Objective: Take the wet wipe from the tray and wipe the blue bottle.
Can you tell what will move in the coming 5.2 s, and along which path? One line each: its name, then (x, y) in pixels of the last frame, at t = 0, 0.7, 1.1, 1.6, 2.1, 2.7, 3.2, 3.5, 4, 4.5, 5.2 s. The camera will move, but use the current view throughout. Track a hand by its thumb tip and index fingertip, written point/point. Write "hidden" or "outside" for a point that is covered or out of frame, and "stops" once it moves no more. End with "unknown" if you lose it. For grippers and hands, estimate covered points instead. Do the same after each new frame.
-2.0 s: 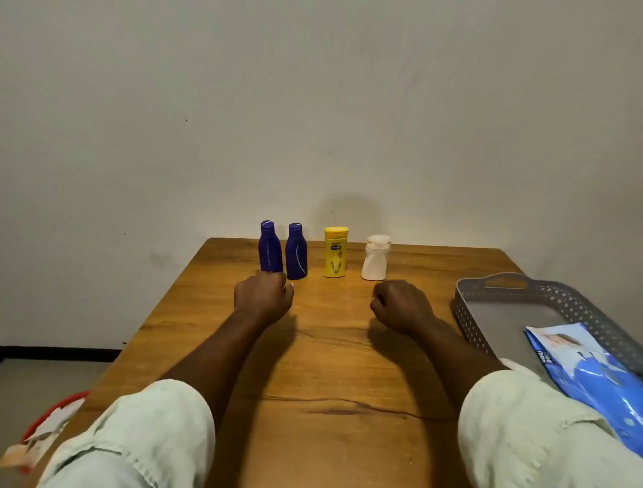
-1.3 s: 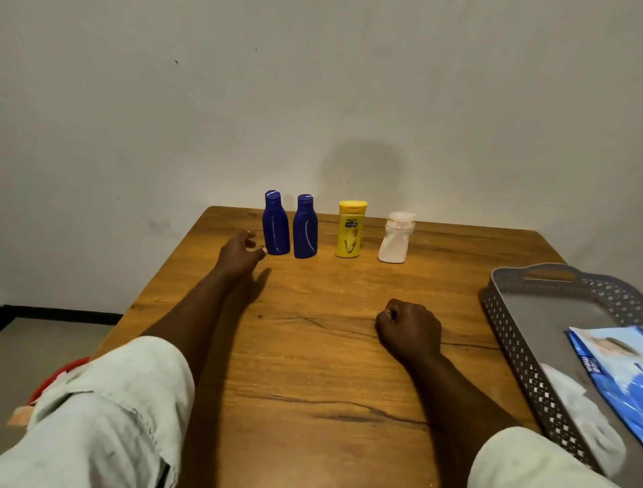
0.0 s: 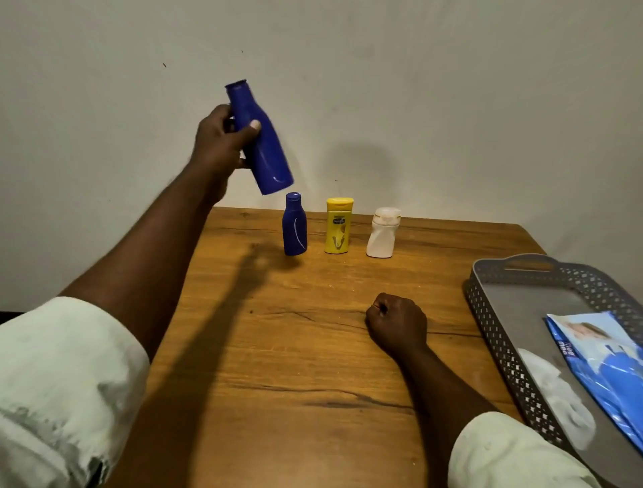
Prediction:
blue lotion bottle: (261, 141) (351, 328) (359, 360) (358, 360) (355, 362) (504, 371) (528, 387) stops
left hand: (258, 124)/(248, 109) (351, 304)/(349, 281) (360, 335)/(358, 314) (348, 329)/(359, 325) (341, 331)/(353, 326) (497, 337)/(503, 333) (528, 356)/(526, 351) (524, 354)/(530, 354) (525, 356)/(530, 355) stops
right hand: (372, 308)/(375, 317) (381, 333)/(379, 338) (378, 351)/(373, 362) (372, 359)/(366, 365) (381, 359)/(378, 368) (584, 306)/(580, 307) outside outside/(641, 361) outside outside outside

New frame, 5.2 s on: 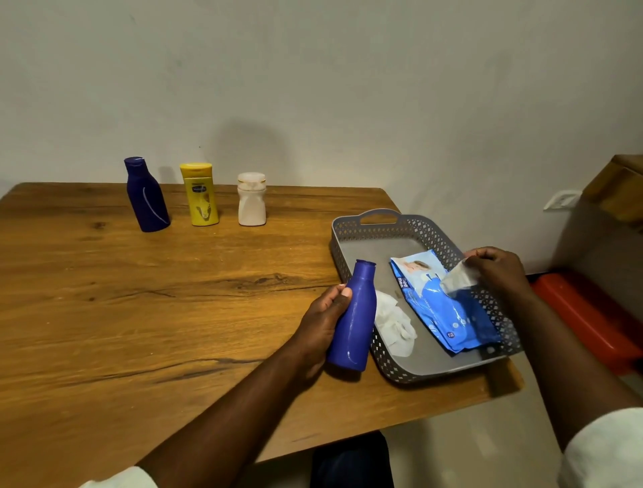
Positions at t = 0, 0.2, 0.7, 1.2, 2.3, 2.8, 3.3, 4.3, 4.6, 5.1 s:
blue lotion bottle: (354, 318) (355, 318) (355, 318) (355, 318) (215, 305) (132, 327) (131, 328) (148, 325) (148, 328) (143, 330)
white wet wipe: (458, 278) (459, 282) (454, 263) (449, 260) (332, 198) (210, 273) (206, 312) (170, 247) (126, 276) (117, 307)
left hand: (356, 292)/(363, 293) (355, 292)/(363, 292) (355, 293)/(364, 293) (356, 292)/(364, 292) (197, 279)/(227, 271) (99, 305)/(152, 304) (110, 305)/(156, 303) (128, 298)/(171, 300) (131, 301)/(166, 296) (106, 301)/(165, 296)
right hand: (466, 260)/(464, 261) (443, 284)/(455, 278) (450, 270)/(456, 255) (455, 263)/(454, 265) (335, 183)/(335, 167) (205, 267)/(207, 245) (196, 303)/(202, 286) (177, 255)/(170, 241) (147, 282)/(134, 273) (131, 319)/(127, 310)

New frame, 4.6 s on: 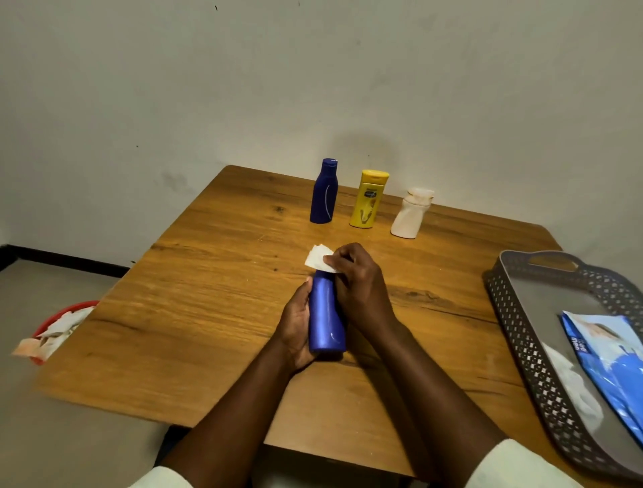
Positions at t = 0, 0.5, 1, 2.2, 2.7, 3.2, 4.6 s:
blue lotion bottle: (325, 308) (318, 308) (324, 300) (326, 310) (334, 317) (321, 293) (328, 322)
white wet wipe: (320, 259) (315, 283) (313, 339) (366, 352) (328, 263) (328, 329) (330, 277)
left hand: (316, 280)/(343, 284) (298, 275)/(340, 285) (305, 273)/(344, 286) (321, 275)/(341, 292) (326, 286)/(340, 281) (311, 284)/(330, 300) (324, 290)/(344, 287)
right hand: (335, 269)/(326, 258) (324, 297)/(321, 288) (318, 373)/(311, 339) (376, 344)/(371, 321) (345, 274)/(331, 264) (347, 353)/(335, 327) (341, 294)/(335, 282)

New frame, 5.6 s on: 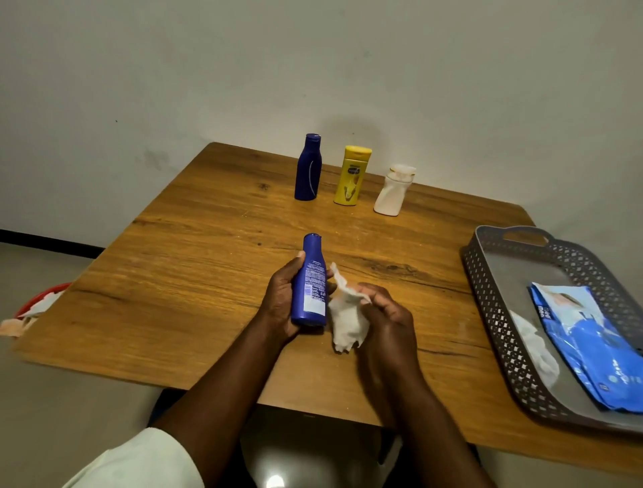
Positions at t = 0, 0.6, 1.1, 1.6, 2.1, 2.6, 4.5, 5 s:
blue lotion bottle: (310, 283) (312, 291) (314, 274) (316, 284) (309, 271) (312, 264) (317, 252) (313, 279)
white wet wipe: (347, 311) (313, 249) (309, 309) (318, 233) (305, 284) (314, 291) (324, 281) (401, 309)
left hand: (306, 255)/(328, 264) (314, 264)/(329, 259) (298, 256)/(315, 262) (307, 259)/(321, 260) (297, 259)/(312, 266) (323, 249)/(314, 267) (313, 233)/(329, 254) (304, 254)/(332, 265)
right hand: (358, 302)/(345, 287) (328, 267)/(318, 256) (328, 324)/(312, 310) (335, 237)/(323, 231) (325, 301)/(308, 287) (331, 312)/(316, 290) (340, 316)/(338, 279) (407, 310)/(413, 289)

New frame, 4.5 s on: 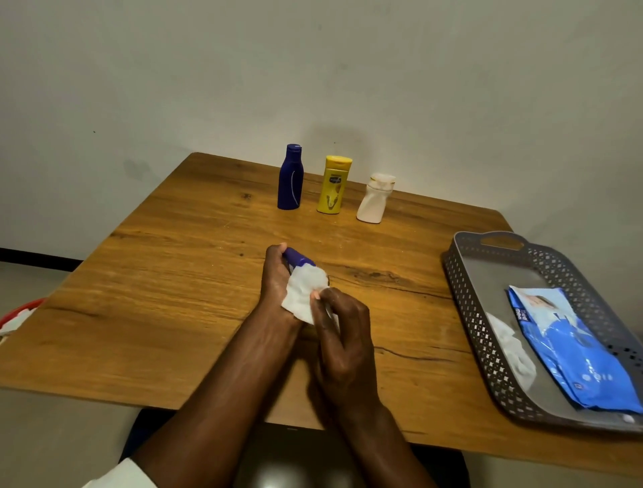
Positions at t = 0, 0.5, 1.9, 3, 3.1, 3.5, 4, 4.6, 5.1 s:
blue lotion bottle: (298, 262) (295, 289) (313, 285) (320, 286) (308, 294) (330, 284) (327, 252) (315, 291) (284, 265)
white wet wipe: (304, 292) (382, 316) (333, 275) (344, 252) (317, 271) (350, 248) (297, 284) (339, 232) (287, 317)
left hand: (294, 244)/(310, 263) (286, 264)/(315, 274) (319, 306)/(315, 264) (320, 304)/(320, 266) (325, 299)/(322, 269) (324, 305)/(320, 254) (313, 291)/(322, 269) (316, 265)/(320, 248) (279, 245)/(296, 256)
right hand: (321, 326)/(317, 289) (388, 317)/(394, 296) (338, 286)/(335, 263) (359, 267)/(348, 238) (328, 289)/(316, 261) (363, 262)/(361, 227) (310, 312)/(297, 282) (349, 243)/(344, 213) (291, 347)/(290, 305)

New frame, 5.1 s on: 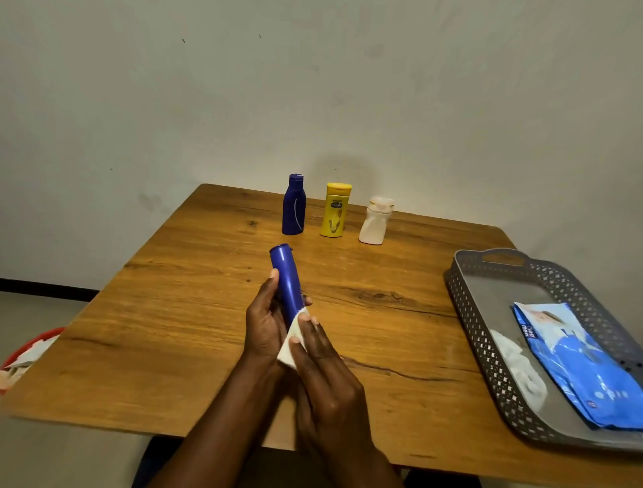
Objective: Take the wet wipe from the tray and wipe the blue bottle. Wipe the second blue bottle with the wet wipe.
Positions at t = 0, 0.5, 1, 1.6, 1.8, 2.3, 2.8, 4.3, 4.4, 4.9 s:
blue lotion bottle: (288, 290) (287, 313) (294, 302) (292, 283) (289, 261) (262, 201) (262, 195) (260, 188) stops
white wet wipe: (292, 341) (342, 319) (311, 324) (335, 337) (344, 319) (338, 315) stops
left hand: (283, 271)/(300, 281) (266, 282)/(301, 280) (273, 277)/(295, 284) (292, 275)/(284, 258) (285, 259)/(277, 235) (259, 202)/(259, 180) (258, 194)/(257, 176) (301, 191)/(291, 159) (300, 192)/(287, 163) (302, 193)/(293, 179)
right hand: (296, 371)/(294, 330) (343, 325)/(345, 293) (315, 343)/(306, 312) (343, 319)/(331, 311) (351, 309)/(352, 297) (344, 310)/(334, 296) stops

